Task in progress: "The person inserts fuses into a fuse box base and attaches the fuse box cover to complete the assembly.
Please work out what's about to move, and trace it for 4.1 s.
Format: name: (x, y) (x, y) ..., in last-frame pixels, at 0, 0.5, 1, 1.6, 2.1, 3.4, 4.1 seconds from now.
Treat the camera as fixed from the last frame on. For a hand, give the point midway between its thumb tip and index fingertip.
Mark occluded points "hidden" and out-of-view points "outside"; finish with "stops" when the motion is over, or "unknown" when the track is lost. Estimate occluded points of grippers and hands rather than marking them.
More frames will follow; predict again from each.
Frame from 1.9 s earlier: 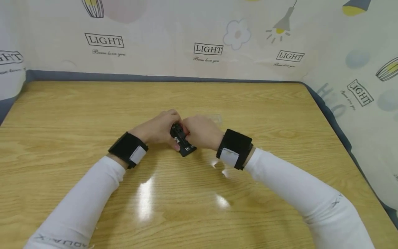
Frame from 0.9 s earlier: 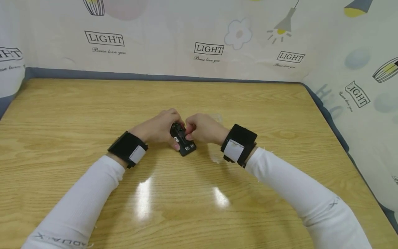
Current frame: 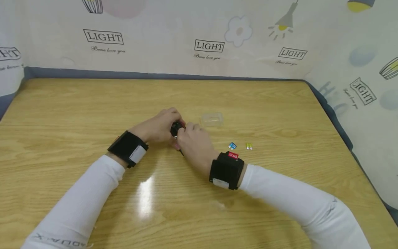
left hand: (184, 136) (184, 136) (184, 137) (185, 135) (182, 128) (164, 119) (183, 148)
right hand: (184, 136) (190, 137) (190, 137) (188, 137) (197, 121) (235, 113) (242, 138)

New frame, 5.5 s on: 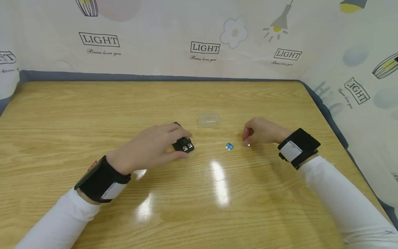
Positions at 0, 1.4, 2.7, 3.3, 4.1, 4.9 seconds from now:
yellow blade fuse: (247, 144) (228, 112) (205, 123) (180, 121) (159, 117) (166, 129)
left hand: (190, 145) (204, 126) (201, 127) (181, 125) (161, 119) (167, 128)
right hand: (243, 141) (227, 113) (205, 124) (216, 121) (232, 111) (239, 112)

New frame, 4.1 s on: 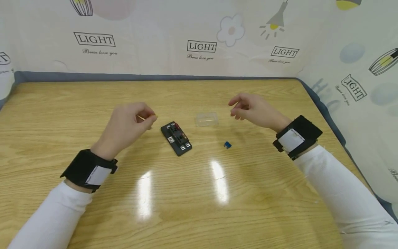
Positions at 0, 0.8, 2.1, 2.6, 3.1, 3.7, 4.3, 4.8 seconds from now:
yellow blade fuse: (155, 116) (163, 128) (204, 119) (214, 119) (213, 124) (209, 126) (211, 127) (216, 126)
left hand: (158, 118) (164, 127) (202, 121) (212, 121) (210, 125) (207, 132) (186, 118) (175, 115)
right hand: (230, 109) (236, 110) (230, 111) (220, 118) (211, 129) (209, 129) (212, 128) (216, 127)

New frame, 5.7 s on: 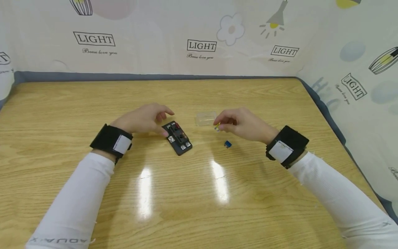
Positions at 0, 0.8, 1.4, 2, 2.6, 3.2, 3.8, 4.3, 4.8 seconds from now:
yellow blade fuse: (217, 127) (216, 131) (206, 113) (172, 118) (171, 125) hidden hidden hidden hidden
left hand: (173, 125) (173, 131) stops
right hand: (217, 127) (215, 129) (206, 114) (174, 118) (174, 127) stops

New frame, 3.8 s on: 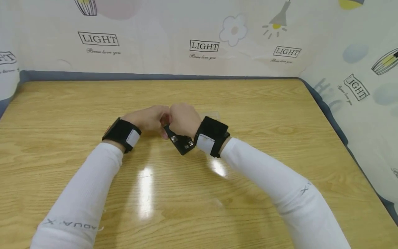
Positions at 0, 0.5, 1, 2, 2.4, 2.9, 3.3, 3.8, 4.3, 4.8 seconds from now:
right hand: (176, 126) (177, 128) (175, 127) (173, 130) (171, 131) (178, 130) (175, 130) (175, 127) (190, 112) (200, 111)

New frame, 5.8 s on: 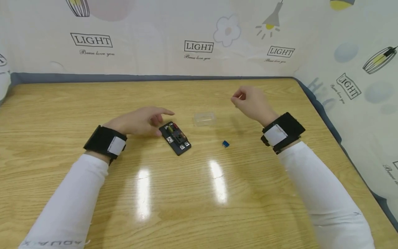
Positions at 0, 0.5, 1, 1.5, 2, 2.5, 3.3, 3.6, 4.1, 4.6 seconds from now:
blue blade fuse: (225, 144) (225, 144) (225, 144) (225, 144) (225, 141) (225, 140) (235, 116) (230, 107) (222, 102) (205, 107)
left hand: (170, 124) (172, 120) (177, 129) (179, 137) (182, 141) (180, 132) (181, 116) (188, 116) (192, 118) (196, 118)
right hand: (231, 101) (238, 106) (233, 117) (221, 135) (221, 143) (224, 140) (231, 118) (228, 109) (220, 103) (204, 103)

